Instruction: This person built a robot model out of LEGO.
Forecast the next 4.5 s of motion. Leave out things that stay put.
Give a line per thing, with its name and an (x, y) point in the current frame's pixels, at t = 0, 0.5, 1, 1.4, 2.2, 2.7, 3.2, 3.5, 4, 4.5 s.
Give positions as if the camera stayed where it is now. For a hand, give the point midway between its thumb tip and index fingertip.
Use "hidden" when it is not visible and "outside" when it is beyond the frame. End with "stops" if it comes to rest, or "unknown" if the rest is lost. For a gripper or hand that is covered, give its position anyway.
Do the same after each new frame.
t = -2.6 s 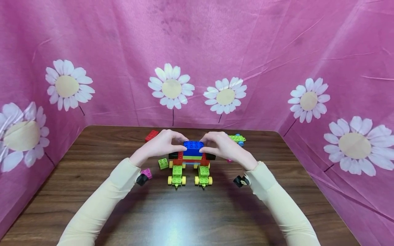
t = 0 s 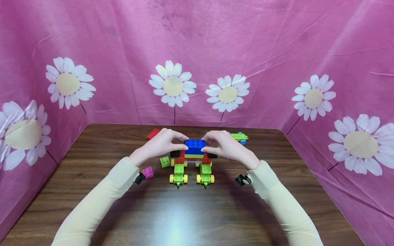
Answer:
red rectangular LEGO brick: (153, 133) (153, 133) (153, 133) (153, 133) (154, 135) (153, 136) (150, 135) (153, 131) (164, 130) (178, 134)
left hand: (192, 146) (190, 144) (175, 135) (159, 130) (153, 135) (150, 139) (149, 134) (151, 129) (162, 128) (175, 134)

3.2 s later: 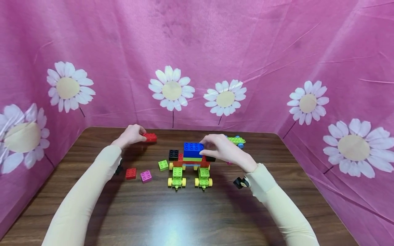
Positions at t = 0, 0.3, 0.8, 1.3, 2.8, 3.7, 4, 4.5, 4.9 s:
red rectangular LEGO brick: (149, 138) (152, 134) (164, 132) (177, 137) (186, 143) stops
left hand: (147, 137) (150, 132) (161, 131) (174, 137) (185, 145) stops

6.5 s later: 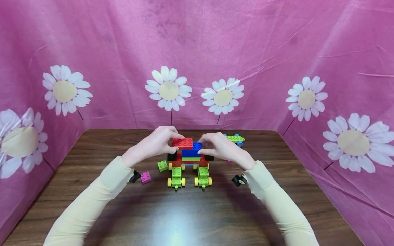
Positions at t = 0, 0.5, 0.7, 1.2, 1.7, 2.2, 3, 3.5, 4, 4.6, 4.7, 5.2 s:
red rectangular LEGO brick: hidden hidden hidden hidden hidden hidden (238, 155) (239, 154) (230, 142) (214, 141) (212, 142) (205, 143)
left hand: (185, 145) (184, 145) (184, 146) (191, 144) stops
right hand: (202, 151) (201, 151) (201, 151) (201, 151) (201, 151) (203, 150) (241, 153) (242, 154) (233, 144) (216, 143) (214, 144) (206, 146)

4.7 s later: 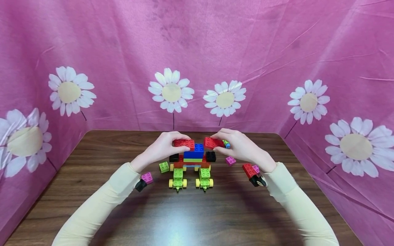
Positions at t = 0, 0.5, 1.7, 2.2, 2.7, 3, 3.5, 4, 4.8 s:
red rectangular LEGO brick: (214, 143) (207, 145) (204, 145) stops
right hand: (216, 146) (208, 147) (201, 147) (201, 147) (201, 148) (202, 148) (216, 141) (240, 155) (246, 169)

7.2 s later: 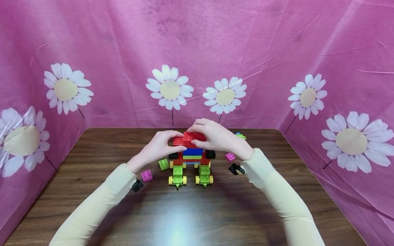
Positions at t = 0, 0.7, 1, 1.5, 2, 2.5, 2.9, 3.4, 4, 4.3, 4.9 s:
right hand: (193, 138) (192, 140) (193, 141) (193, 142) (195, 141) (202, 141) stops

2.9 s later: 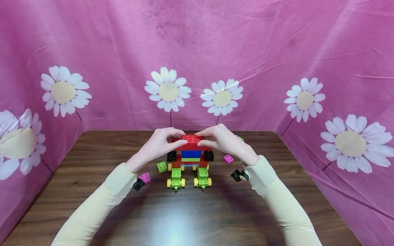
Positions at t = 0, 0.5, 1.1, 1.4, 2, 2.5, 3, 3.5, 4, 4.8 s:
left hand: (189, 141) (189, 140) (189, 141) (189, 141) (189, 141) (189, 141) (189, 141) (189, 141) (189, 141) (168, 151)

